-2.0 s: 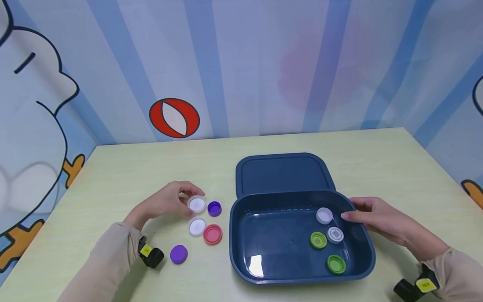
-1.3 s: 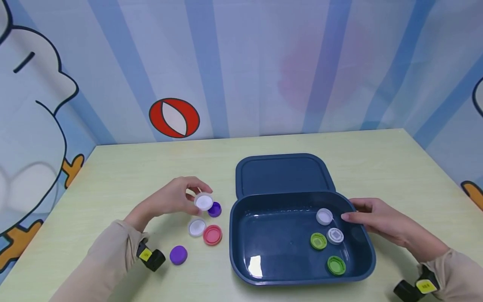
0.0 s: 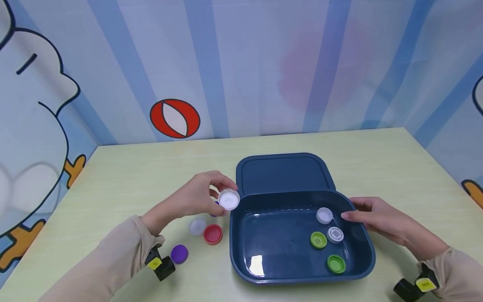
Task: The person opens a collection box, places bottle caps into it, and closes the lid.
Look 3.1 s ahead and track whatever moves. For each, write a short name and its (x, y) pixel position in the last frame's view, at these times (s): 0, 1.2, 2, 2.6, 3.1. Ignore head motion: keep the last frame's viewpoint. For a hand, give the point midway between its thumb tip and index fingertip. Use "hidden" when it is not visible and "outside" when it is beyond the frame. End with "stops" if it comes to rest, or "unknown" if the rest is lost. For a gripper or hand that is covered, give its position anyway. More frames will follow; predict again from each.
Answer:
large white bottle cap: (229, 200) (260, 204) (284, 202) (300, 206) hidden
left hand: (233, 197) (262, 201) (283, 201) (297, 204) unknown

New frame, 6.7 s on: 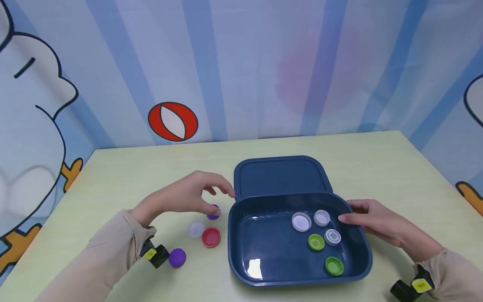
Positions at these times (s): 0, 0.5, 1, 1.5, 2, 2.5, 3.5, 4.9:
large white bottle cap: (196, 230) (196, 230) (196, 230) (196, 228) (195, 226) (197, 227) (210, 226) hidden
left hand: (229, 201) (202, 209) (198, 220) (204, 224) (204, 223) (205, 223) (216, 224) unknown

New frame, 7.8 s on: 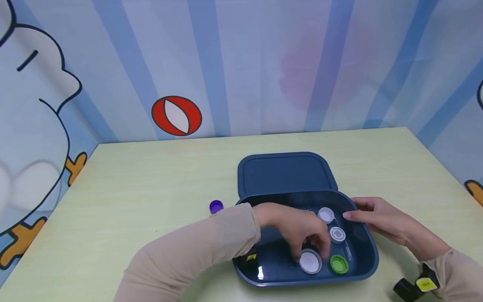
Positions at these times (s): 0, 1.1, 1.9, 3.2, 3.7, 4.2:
purple bottle cap: (217, 207) (217, 207) (217, 207) (217, 207) (220, 199) (245, 194)
left hand: (305, 252) (295, 233) (247, 205) (223, 204) (226, 197) (247, 192)

